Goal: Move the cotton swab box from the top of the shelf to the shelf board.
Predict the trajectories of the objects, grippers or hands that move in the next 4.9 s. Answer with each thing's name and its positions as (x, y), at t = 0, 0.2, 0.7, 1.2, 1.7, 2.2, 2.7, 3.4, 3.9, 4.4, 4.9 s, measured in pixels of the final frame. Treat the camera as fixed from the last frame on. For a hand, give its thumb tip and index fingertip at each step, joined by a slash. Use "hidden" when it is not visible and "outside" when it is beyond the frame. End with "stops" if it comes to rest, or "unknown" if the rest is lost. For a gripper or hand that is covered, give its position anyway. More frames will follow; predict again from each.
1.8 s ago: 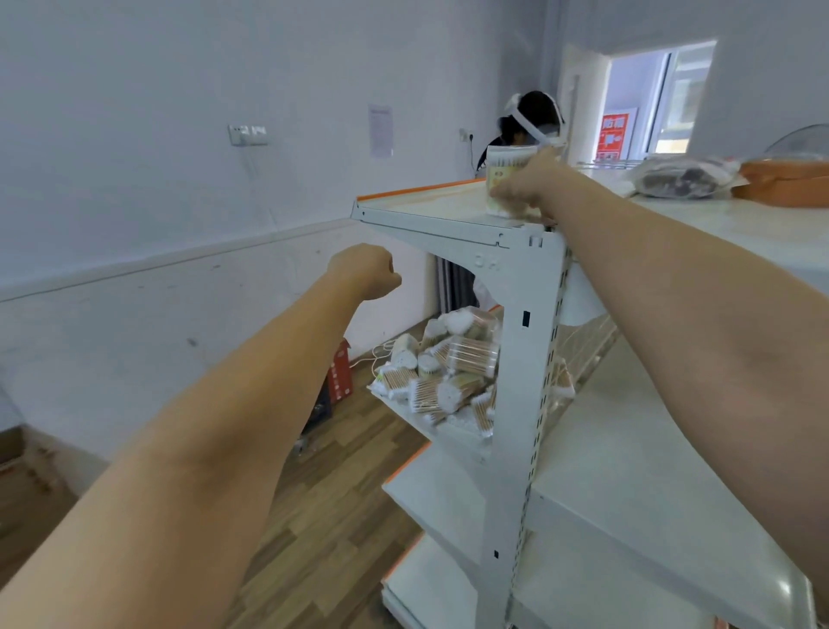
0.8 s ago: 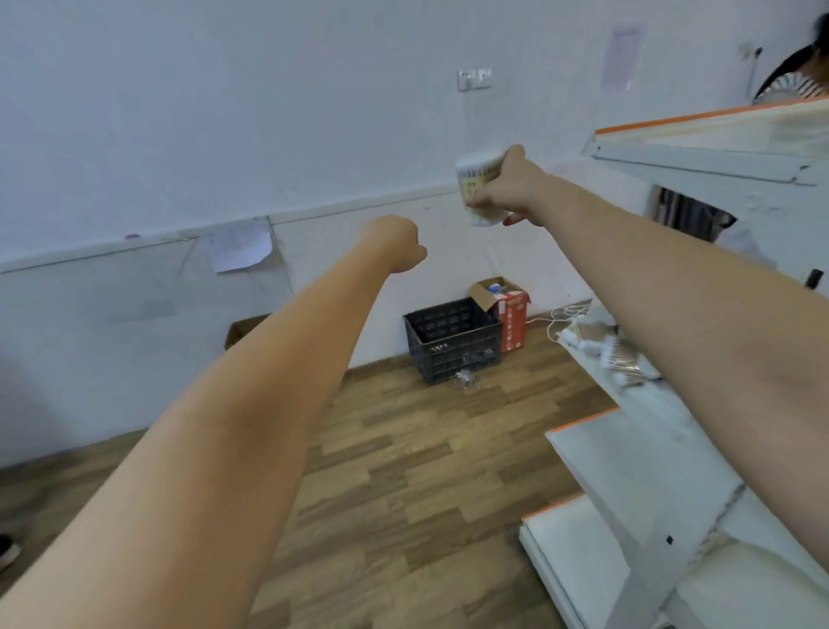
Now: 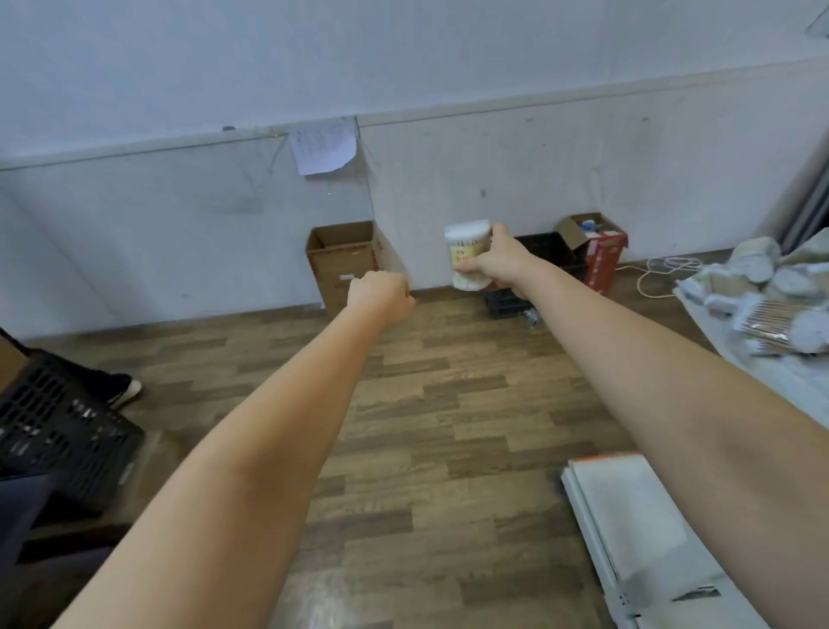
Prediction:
clear cotton swab box with yellow-green label: (469, 255) (476, 272) (476, 298) (451, 266) (468, 246) (507, 220) (546, 218) (609, 189) (677, 187) (751, 188) (804, 190)
left hand: (406, 293)/(399, 296) (405, 293)/(400, 296) (432, 300)/(423, 295) (408, 271)/(403, 270) (434, 249)/(430, 251) (482, 210)/(477, 214) (518, 203)/(512, 208) (582, 179)/(578, 183) (650, 180)/(650, 184) (730, 179)/(730, 183) (783, 184)/(781, 191)
right hand: (456, 266)/(478, 239) (458, 280)/(480, 259) (459, 304)/(470, 286) (435, 268)/(447, 257) (456, 247)/(465, 239) (498, 219)/(506, 213) (536, 215)/(547, 213) (598, 186)/(614, 184) (667, 185)/(682, 182) (739, 185)/(757, 185) (793, 189)/(807, 183)

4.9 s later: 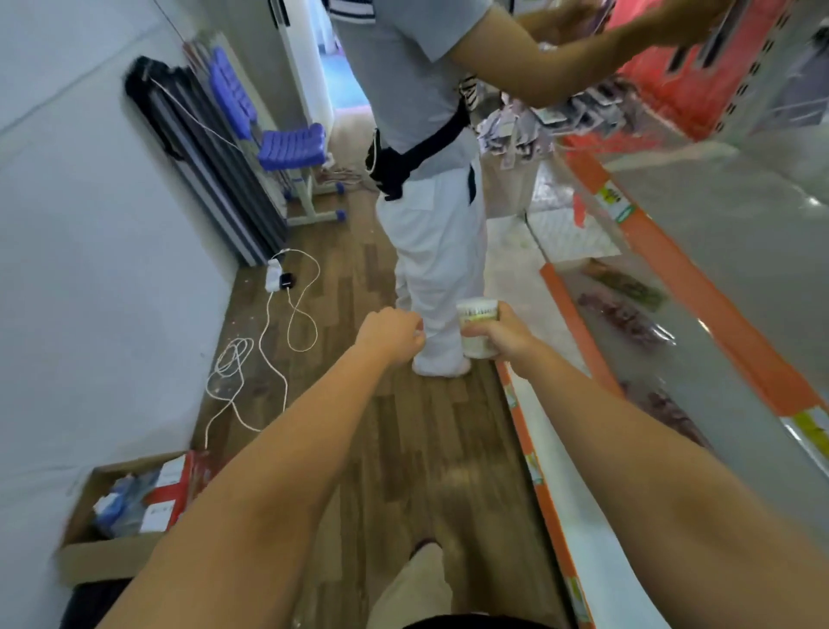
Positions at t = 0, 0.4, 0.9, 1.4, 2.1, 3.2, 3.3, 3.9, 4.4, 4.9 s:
clear cotton swab box with yellow-green label: (478, 328) (498, 292) (566, 300) (624, 258) (669, 236) (715, 181) (714, 177) (704, 159) (710, 154) (700, 147)
left hand: (418, 326)/(413, 328) (440, 290)/(434, 293) (506, 283)/(507, 282) (588, 243)/(584, 243) (681, 230)/(651, 224) (732, 179)/(712, 169) (727, 173)/(708, 166) (708, 156)/(701, 152) (714, 156)/(709, 153) (702, 146)/(696, 147)
right hand: (461, 333)/(463, 316) (480, 293)/(491, 278) (540, 298)/(551, 281) (597, 262)/(611, 242) (644, 242)/(668, 224) (744, 224)/(754, 221) (742, 217)/(751, 214) (720, 199)/(728, 196) (721, 198)/(729, 195) (705, 181)/(714, 177)

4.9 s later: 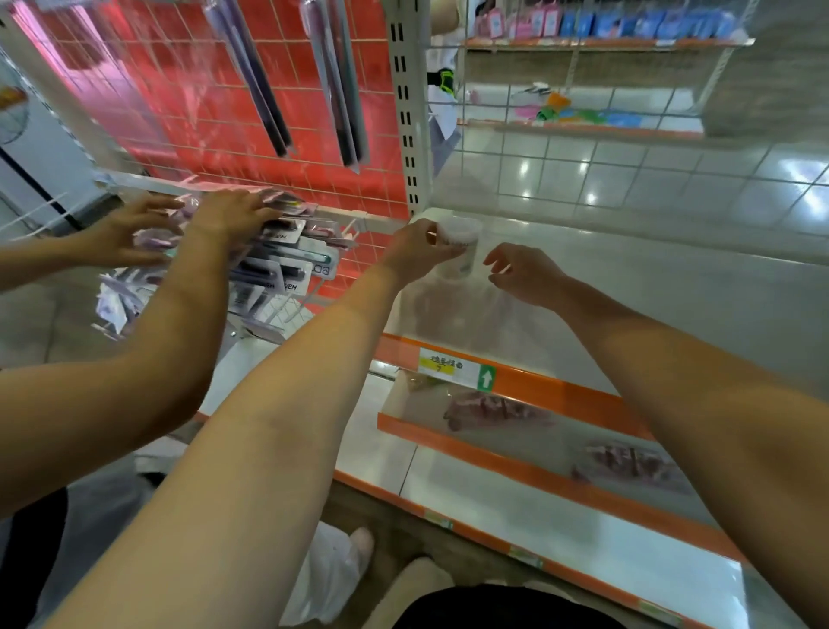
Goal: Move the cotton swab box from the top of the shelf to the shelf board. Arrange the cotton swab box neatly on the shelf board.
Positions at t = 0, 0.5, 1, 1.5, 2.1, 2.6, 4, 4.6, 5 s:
clear cotton swab box with yellow-green label: (457, 246) (444, 229) (439, 217) (441, 199) (444, 188) stops
left hand: (466, 248)/(447, 244) (448, 231)/(444, 224) (442, 220)/(429, 206) (446, 202)/(427, 192) (443, 193)/(427, 187) (434, 196)/(432, 193) (586, 225)/(597, 209) (717, 273)/(733, 249) (814, 281)/outside
right hand: (492, 274)/(487, 262) (466, 257)/(469, 244) (440, 238)/(458, 234) (438, 220)/(454, 220) (437, 207)/(454, 212) (434, 205)/(454, 207) (618, 251)/(625, 235) (764, 299)/(768, 276) outside

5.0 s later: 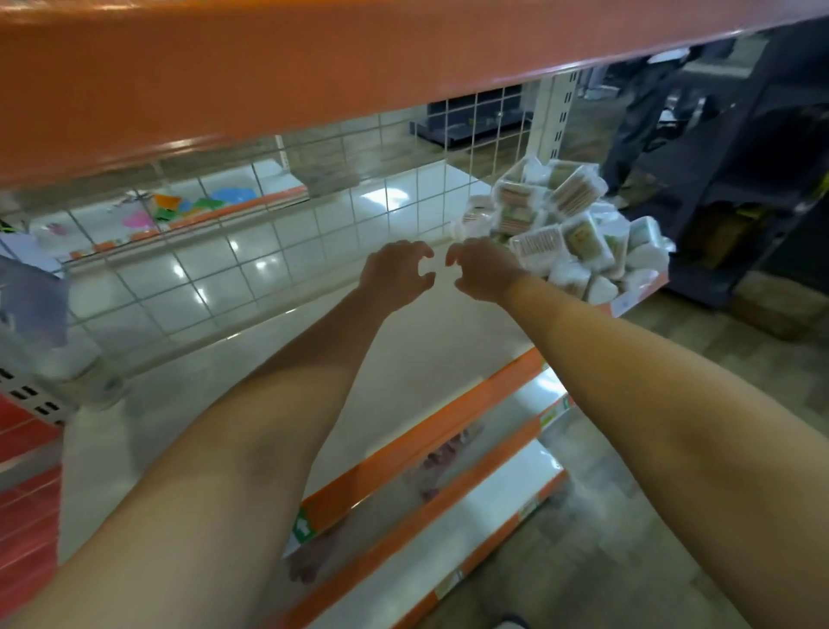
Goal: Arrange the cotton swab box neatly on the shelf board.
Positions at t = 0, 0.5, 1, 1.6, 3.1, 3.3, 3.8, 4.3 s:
heart-shaped clear cotton swab box: (578, 192) (578, 192) (578, 192) (570, 188) (581, 172) (572, 181) (531, 215) (541, 213)
left hand: (434, 272)/(427, 249) (487, 257)/(480, 232) (528, 238)/(520, 218) (564, 202)/(561, 180) (562, 191)/(556, 171) (547, 204)/(542, 189) (510, 235)/(497, 222) (527, 219)/(529, 218)
right hand: (462, 267)/(448, 253) (508, 245)/(496, 231) (552, 223)/(538, 208) (586, 181)/(576, 173) (603, 147)/(601, 138) (586, 158)/(584, 150) (537, 188)/(544, 180) (547, 183)/(553, 178)

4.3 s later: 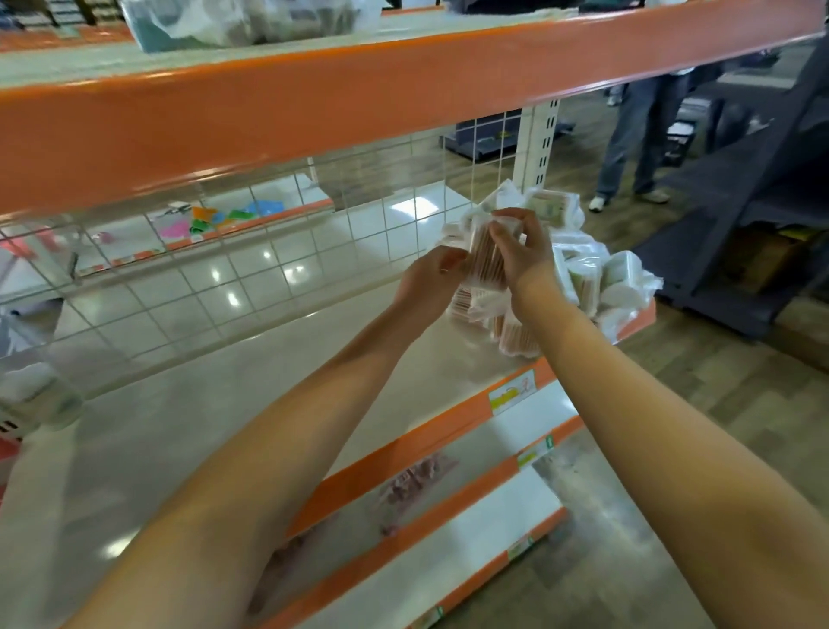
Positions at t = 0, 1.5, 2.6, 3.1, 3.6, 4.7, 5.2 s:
heart-shaped clear cotton swab box: (491, 250) (598, 277) (617, 285) (613, 292) (609, 304) (499, 292) (428, 291)
left hand: (467, 259)/(473, 256) (586, 278)/(604, 287) (604, 302)/(626, 307) (620, 300)/(600, 285) (606, 286)/(611, 285) (499, 286)/(494, 277) (426, 287)/(418, 282)
right hand: (490, 221)/(494, 217) (617, 244)/(624, 234) (634, 253)/(634, 244) (631, 264)/(618, 260) (631, 276)/(606, 271) (542, 293)/(540, 281) (459, 288)/(456, 274)

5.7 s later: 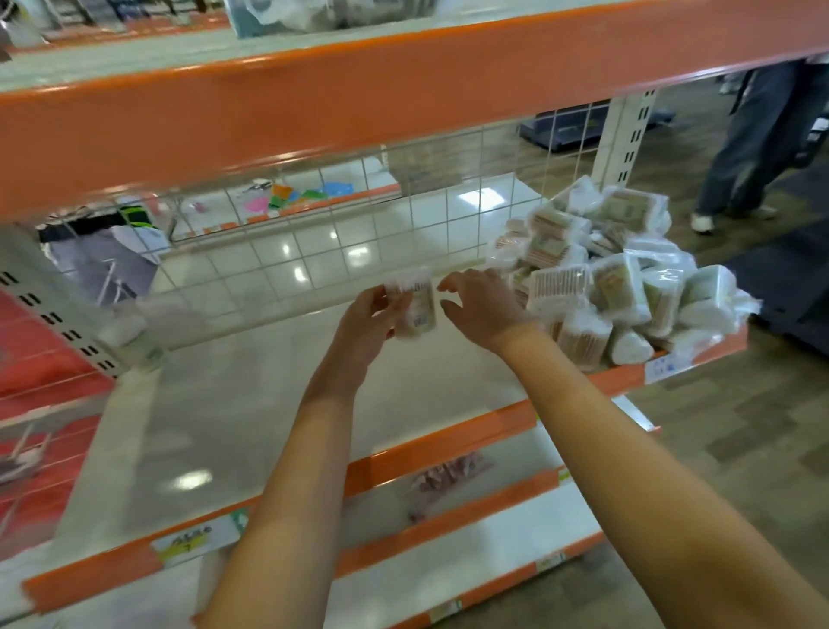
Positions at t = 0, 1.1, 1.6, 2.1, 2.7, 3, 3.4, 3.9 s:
heart-shaped clear cotton swab box: (412, 302) (292, 338) (244, 358) (231, 393) (210, 395) (207, 389) (207, 382) (191, 366)
left hand: (407, 294)/(401, 289) (284, 325)/(284, 325) (240, 348)/(241, 348) (232, 371)/(231, 382) (199, 386)/(202, 382) (197, 383)/(193, 369) (198, 394)/(185, 370) (187, 374)/(174, 360)
right hand: (443, 298)/(441, 283) (319, 337)/(318, 326) (281, 355)/(278, 339) (273, 385)/(267, 371) (249, 391)/(247, 378) (233, 401)/(240, 372) (209, 411)/(236, 382) (200, 386)/(220, 366)

